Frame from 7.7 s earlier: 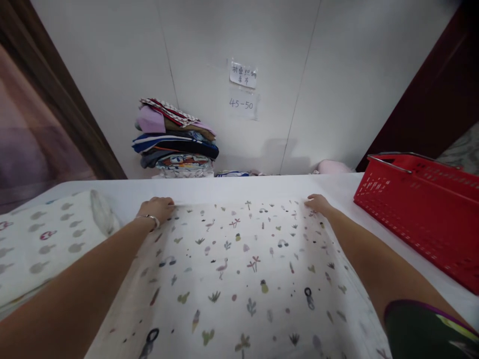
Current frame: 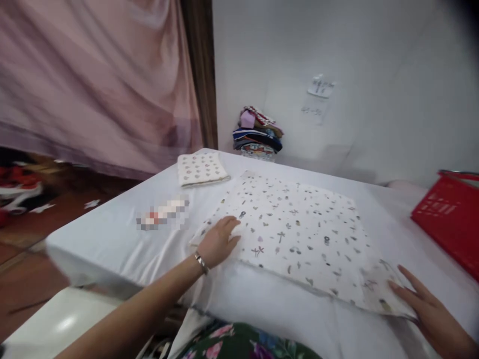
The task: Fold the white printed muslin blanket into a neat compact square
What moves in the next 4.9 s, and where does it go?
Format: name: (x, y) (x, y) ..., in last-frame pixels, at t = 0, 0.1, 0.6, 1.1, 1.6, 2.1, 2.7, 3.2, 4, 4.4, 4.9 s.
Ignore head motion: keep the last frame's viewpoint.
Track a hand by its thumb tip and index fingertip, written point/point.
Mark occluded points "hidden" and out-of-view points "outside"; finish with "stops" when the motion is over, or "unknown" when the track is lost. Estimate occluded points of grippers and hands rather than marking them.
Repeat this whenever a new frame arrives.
white printed muslin blanket: (292, 227) (290, 225) (281, 220) (281, 220) (281, 222) (283, 221) (260, 218) (247, 222) (245, 211) (248, 209) (250, 210)
left hand: (237, 236)/(241, 223) (260, 244)/(265, 231) (383, 295)/(363, 265) (372, 278)/(369, 270) (376, 279)/(373, 271) (351, 257)/(358, 254) (238, 222)/(238, 222) (206, 237)/(211, 230) (192, 238)/(198, 233) (203, 226)/(197, 226) (205, 224)/(200, 225)

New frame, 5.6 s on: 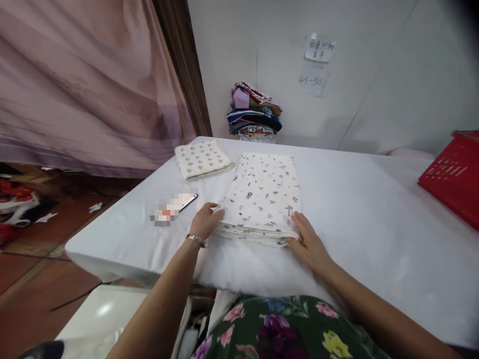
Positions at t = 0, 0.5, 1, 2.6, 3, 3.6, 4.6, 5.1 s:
white printed muslin blanket: (262, 194) (263, 195) (261, 197) (344, 224) (337, 219) (325, 215) (298, 177) (300, 181)
left hand: (223, 210)/(218, 208) (224, 205)/(220, 202) (221, 214)/(217, 210) (289, 213)/(285, 214) (280, 171)/(277, 172) unknown

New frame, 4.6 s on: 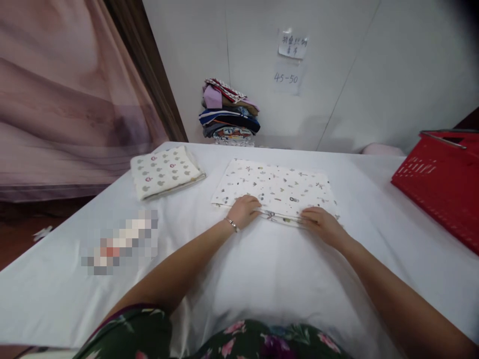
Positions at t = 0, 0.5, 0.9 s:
left hand: (260, 212)/(262, 208) (238, 208)/(246, 202) (228, 201)/(230, 197)

